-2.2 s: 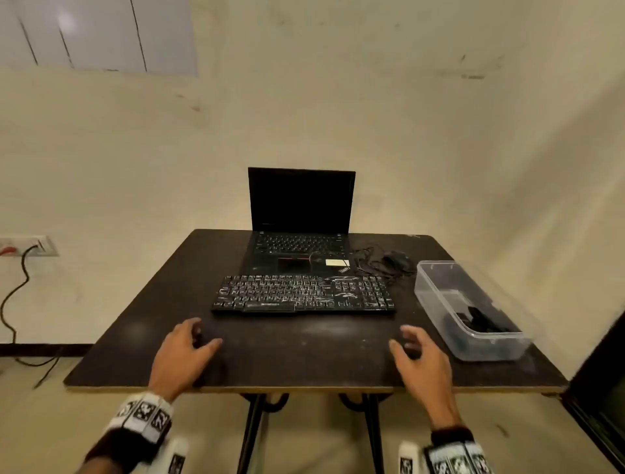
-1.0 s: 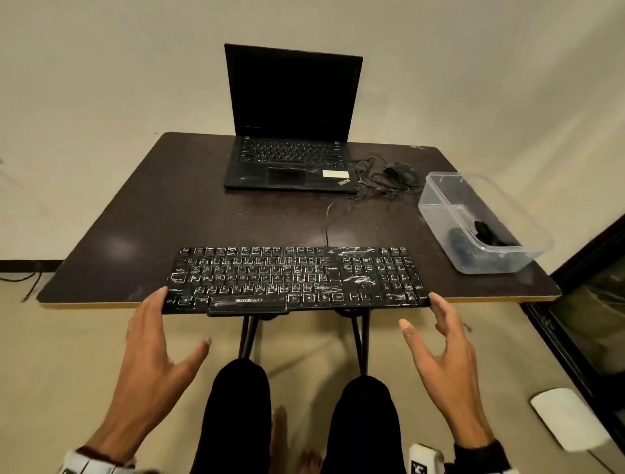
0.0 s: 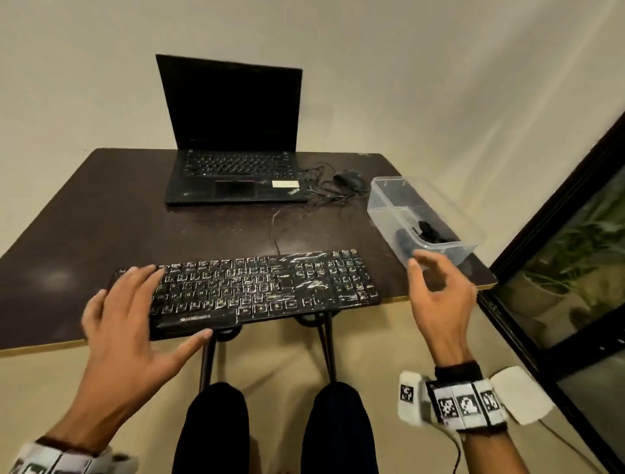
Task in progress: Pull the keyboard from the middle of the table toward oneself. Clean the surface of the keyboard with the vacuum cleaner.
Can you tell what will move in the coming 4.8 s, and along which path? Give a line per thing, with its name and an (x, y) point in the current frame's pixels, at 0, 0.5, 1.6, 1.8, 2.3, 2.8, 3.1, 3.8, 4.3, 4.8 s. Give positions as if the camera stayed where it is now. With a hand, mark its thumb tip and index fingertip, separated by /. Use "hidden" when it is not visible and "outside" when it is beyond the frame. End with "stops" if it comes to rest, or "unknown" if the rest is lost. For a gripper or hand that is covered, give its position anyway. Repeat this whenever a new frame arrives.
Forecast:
black handheld cleaner with brush: (408, 242) (413, 239) (369, 258) (353, 257) (355, 234) (355, 235) (359, 226) (360, 226) (365, 232) (351, 231)
left hand: (207, 333)/(168, 276) (266, 327)/(246, 242) (263, 324)/(250, 241) (263, 324)/(249, 245) (265, 326)/(251, 242) (263, 329)/(248, 249) (264, 325)/(250, 245) (259, 326)/(250, 252) (263, 328)/(253, 251) (231, 332)/(226, 252)
right hand: (414, 262)/(416, 252) (417, 233)/(413, 234) (364, 238)/(352, 243) (354, 242)/(334, 224) (357, 231)/(344, 206) (361, 237)/(356, 207) (356, 237)/(353, 203) (355, 236)/(356, 208) (351, 244)/(354, 218) (341, 245)/(338, 224)

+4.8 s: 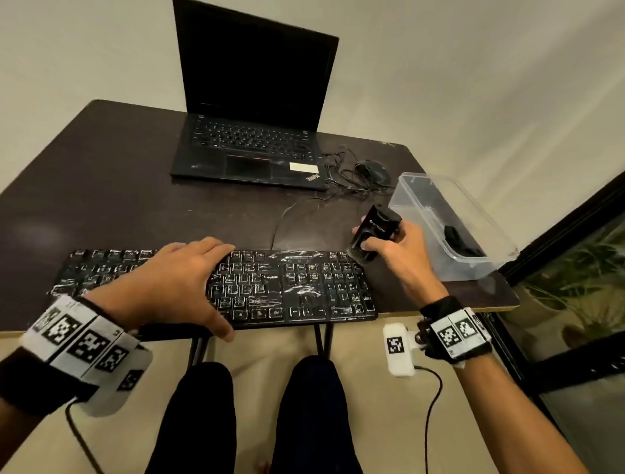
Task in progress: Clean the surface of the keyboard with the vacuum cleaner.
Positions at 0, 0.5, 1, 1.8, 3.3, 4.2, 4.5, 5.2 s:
black handheld cleaner with brush: (374, 232) (371, 234) (374, 233) (363, 235) (371, 227) (366, 229) (362, 229) (357, 230)
left hand: (239, 336)/(238, 241) (280, 337)/(248, 248) (291, 332)/(253, 245) (287, 332)/(248, 255) stops
right hand: (365, 248)/(365, 225) (356, 248)/(363, 230) (359, 249)/(367, 233) (348, 249)/(360, 235) (357, 245)/(365, 231) (349, 245)/(360, 230) (346, 247)/(356, 231) (344, 246)/(345, 233)

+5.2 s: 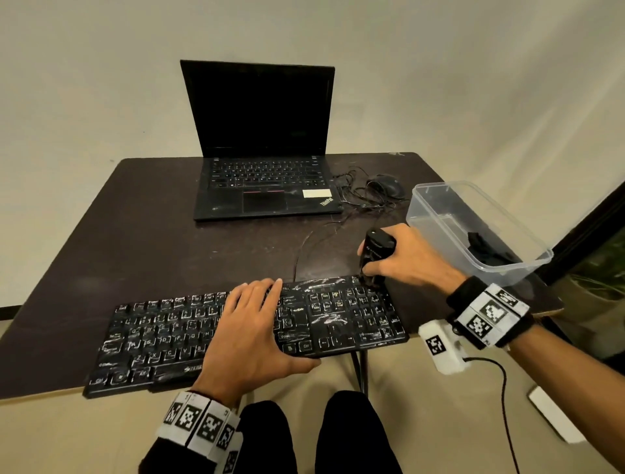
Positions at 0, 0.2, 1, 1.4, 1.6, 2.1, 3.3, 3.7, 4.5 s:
black handheld cleaner with brush: (376, 253) (380, 247) (365, 248) (362, 254) (358, 259) (366, 262) (392, 275) (399, 270) (373, 273)
left hand: (319, 366)/(277, 290) (320, 366)/(277, 291) (319, 365)/(278, 289) (320, 363)/(277, 289) (319, 362)/(278, 290) (342, 359)/(292, 294) stops
right hand: (365, 270)/(364, 258) (368, 267)/(367, 255) (357, 268)/(350, 257) (355, 274)/(351, 262) (354, 280)/(348, 268) (360, 281)/(352, 269) (382, 297)/(373, 282) (389, 294)/(382, 278) (368, 292)/(359, 280)

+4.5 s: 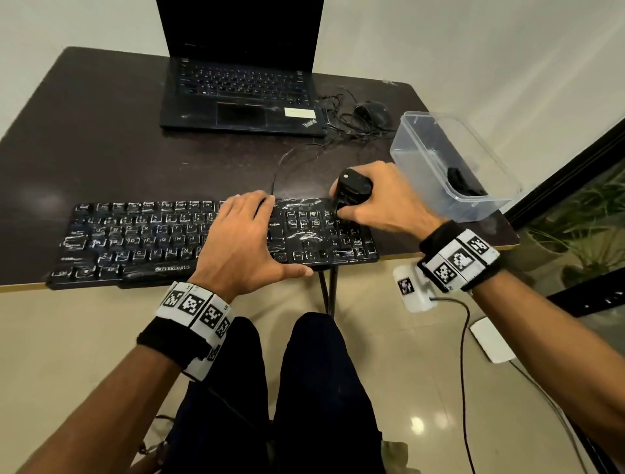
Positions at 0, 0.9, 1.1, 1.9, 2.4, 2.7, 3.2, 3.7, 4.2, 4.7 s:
black handheld cleaner with brush: (351, 193) (341, 184) (337, 180) (335, 197) (356, 193) (369, 198) (373, 201) (382, 212) (389, 217) (380, 228)
left hand: (316, 272)/(269, 208) (315, 271)/(268, 205) (314, 271)/(268, 206) (314, 272)/(269, 206) (298, 273)/(259, 203) (275, 275)/(236, 205) stops
right hand: (344, 211)/(336, 199) (335, 205)/(327, 191) (330, 205)/(321, 191) (330, 222)/(320, 209) (347, 216)/(340, 203) (356, 219)/(350, 204) (359, 223)/(352, 209) (371, 232)/(364, 218) (378, 242)/(372, 227) (368, 250)/(363, 238)

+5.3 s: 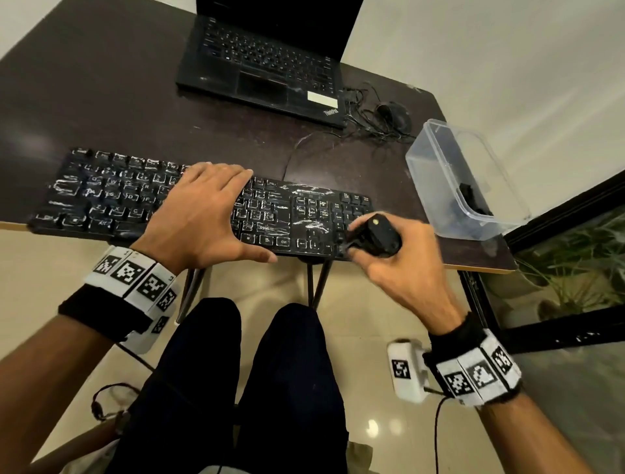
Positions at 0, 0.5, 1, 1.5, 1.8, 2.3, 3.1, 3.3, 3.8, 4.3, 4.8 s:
black handheld cleaner with brush: (374, 237) (364, 226) (385, 219) (375, 211) (369, 209) (391, 195) (363, 191) (354, 199) (362, 182) (356, 170) (346, 168)
right hand: (353, 249)/(352, 232) (343, 244)/(342, 228) (369, 237)/(365, 224) (362, 230)/(355, 214) (354, 228)/(350, 211) (370, 217)/(384, 204) (346, 215)/(360, 195) (342, 222)/(355, 201) (346, 204)/(358, 183) (343, 193)/(354, 171) (336, 190)/(345, 170)

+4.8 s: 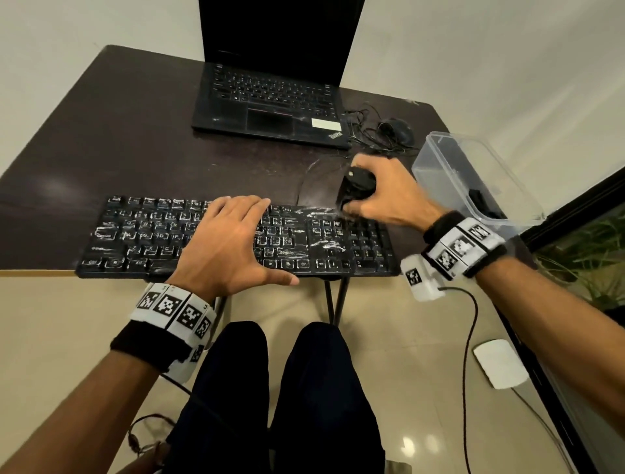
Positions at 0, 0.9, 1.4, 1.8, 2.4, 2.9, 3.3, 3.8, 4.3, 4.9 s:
black handheld cleaner with brush: (355, 189) (340, 183) (333, 180) (316, 189) (311, 178) (331, 181) (310, 195) (316, 191) (338, 195) (325, 191)
right hand: (347, 210)/(354, 191) (331, 206)/(337, 187) (322, 205)/(329, 182) (309, 212)/(313, 191) (303, 202)/(309, 180) (318, 204)/(326, 181) (304, 215)/(312, 194) (309, 212)/(314, 190) (327, 215)/(335, 191) (312, 214)/(321, 190)

